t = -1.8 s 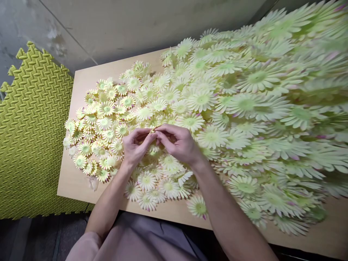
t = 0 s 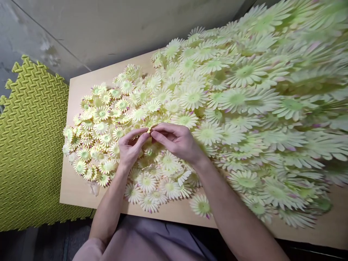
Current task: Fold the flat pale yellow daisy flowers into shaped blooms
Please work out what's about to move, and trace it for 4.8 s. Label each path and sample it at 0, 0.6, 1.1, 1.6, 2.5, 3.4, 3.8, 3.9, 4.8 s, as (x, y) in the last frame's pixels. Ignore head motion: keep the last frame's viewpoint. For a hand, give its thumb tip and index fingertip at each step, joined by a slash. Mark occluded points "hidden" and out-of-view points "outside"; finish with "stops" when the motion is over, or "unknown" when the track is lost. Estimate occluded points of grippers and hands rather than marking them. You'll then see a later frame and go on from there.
small stack of pale yellow daisies: (150, 130) (150, 130) (146, 133) (137, 131) (152, 130) (152, 131) (152, 131) (152, 131) (148, 131)
left hand: (148, 134)/(148, 130) (148, 134)/(148, 130) (140, 131)/(137, 136) (131, 127)/(132, 129) (150, 135)/(150, 129) (150, 135)/(151, 129) (151, 135)/(151, 129) (151, 135)/(150, 129) (140, 128)/(138, 132)
right hand: (151, 136)/(148, 136) (152, 135)/(147, 136) (153, 136)/(152, 139) (171, 129)/(174, 137) (154, 133)/(151, 137) (152, 135)/(151, 138) (154, 134)/(152, 137) (154, 134)/(153, 137) (160, 132)/(158, 133)

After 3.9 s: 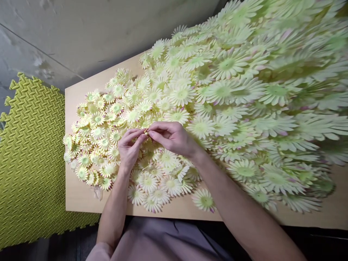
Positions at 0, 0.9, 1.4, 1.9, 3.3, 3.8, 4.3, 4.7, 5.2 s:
small stack of pale yellow daisies: (146, 132) (143, 133) (130, 142) (144, 134) (145, 134) (141, 129) (142, 133) hidden hidden
left hand: (146, 136)/(145, 130) (135, 131)/(134, 134) (126, 132)/(124, 139) (142, 134)/(142, 134) (143, 134)/(141, 134) (140, 133)/(139, 137) (138, 132)/(138, 136) (131, 131)/(132, 133) (135, 133)/(144, 133)
right hand: (148, 134)/(147, 138) (153, 132)/(153, 134) (169, 119)/(168, 125) (148, 135)/(148, 140) (148, 136)/(146, 138) (148, 136)/(146, 138) (148, 136)/(147, 139) (181, 107)/(176, 118) (144, 137)/(144, 137)

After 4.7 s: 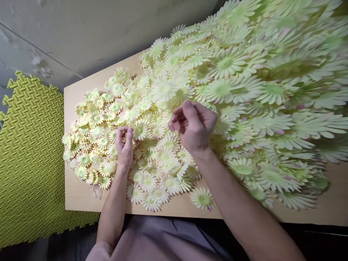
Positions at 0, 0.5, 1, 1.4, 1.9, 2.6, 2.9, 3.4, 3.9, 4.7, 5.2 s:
left hand: (130, 130)/(131, 132) (134, 132)/(143, 132) (143, 134)/(144, 134) stops
right hand: (180, 106)/(175, 117) (143, 136)/(143, 136) (146, 135)/(144, 135) (146, 137)/(143, 136) (145, 137)/(144, 135) (145, 136)/(143, 138) stops

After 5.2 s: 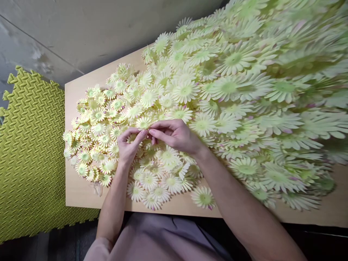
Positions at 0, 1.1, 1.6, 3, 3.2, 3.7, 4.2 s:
left hand: (145, 133)/(144, 133) (141, 132)/(139, 128) (130, 127)/(125, 136) (146, 135)/(146, 130) (146, 137)/(148, 128) (146, 138)/(148, 126) (145, 132)/(145, 130)
right hand: (148, 134)/(146, 136) (151, 124)/(153, 119) (153, 121)/(156, 116) (149, 134)/(149, 137) (150, 134)/(150, 135) (152, 134)/(148, 133) (147, 138)/(143, 135)

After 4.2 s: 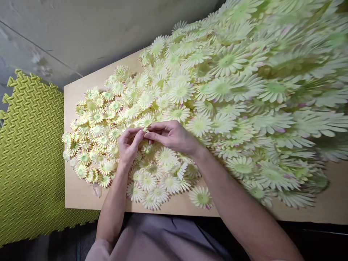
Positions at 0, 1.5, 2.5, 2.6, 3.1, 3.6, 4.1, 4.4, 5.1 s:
pale yellow daisy: (146, 130) (170, 111) hidden hidden hidden hidden hidden hidden hidden
left hand: (143, 133)/(143, 131) (127, 128)/(129, 132) (135, 131)/(125, 124) (135, 131)/(124, 123) (138, 131)/(136, 125) (159, 144)/(151, 125) (133, 133)/(129, 123) (127, 131)/(122, 122) (124, 132)/(124, 122)
right hand: (144, 139)/(141, 136) (173, 110)/(170, 120) (144, 140)/(140, 122) (147, 134)/(139, 123) (168, 109)/(162, 104) (163, 117)/(157, 111) (148, 130)/(146, 116) (155, 120)/(152, 114) (155, 111)/(145, 107)

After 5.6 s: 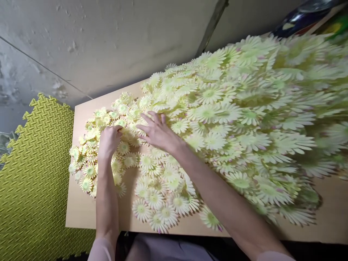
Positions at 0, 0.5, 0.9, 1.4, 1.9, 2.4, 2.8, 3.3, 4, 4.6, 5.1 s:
small stack of pale yellow daisies: hidden hidden (122, 124) (138, 126) (142, 125) (141, 119) (139, 124) (149, 122) (148, 124) stops
left hand: (121, 134)/(124, 130) (115, 130)/(116, 125) (125, 129)/(122, 120) (144, 137)/(141, 121) (145, 133)/(144, 117) (151, 130)/(143, 110) (149, 125)/(142, 120) (150, 125)/(149, 121) (147, 122)/(149, 122) (146, 122)/(150, 125) (146, 122)/(150, 125)
right hand: (143, 134)/(136, 129) (147, 131)/(149, 107) (132, 132)/(122, 117) (139, 132)/(138, 121) (141, 128)/(136, 117) (144, 122)/(145, 121) (149, 112)/(155, 123) (150, 130)/(149, 126) (149, 133)/(150, 128) stops

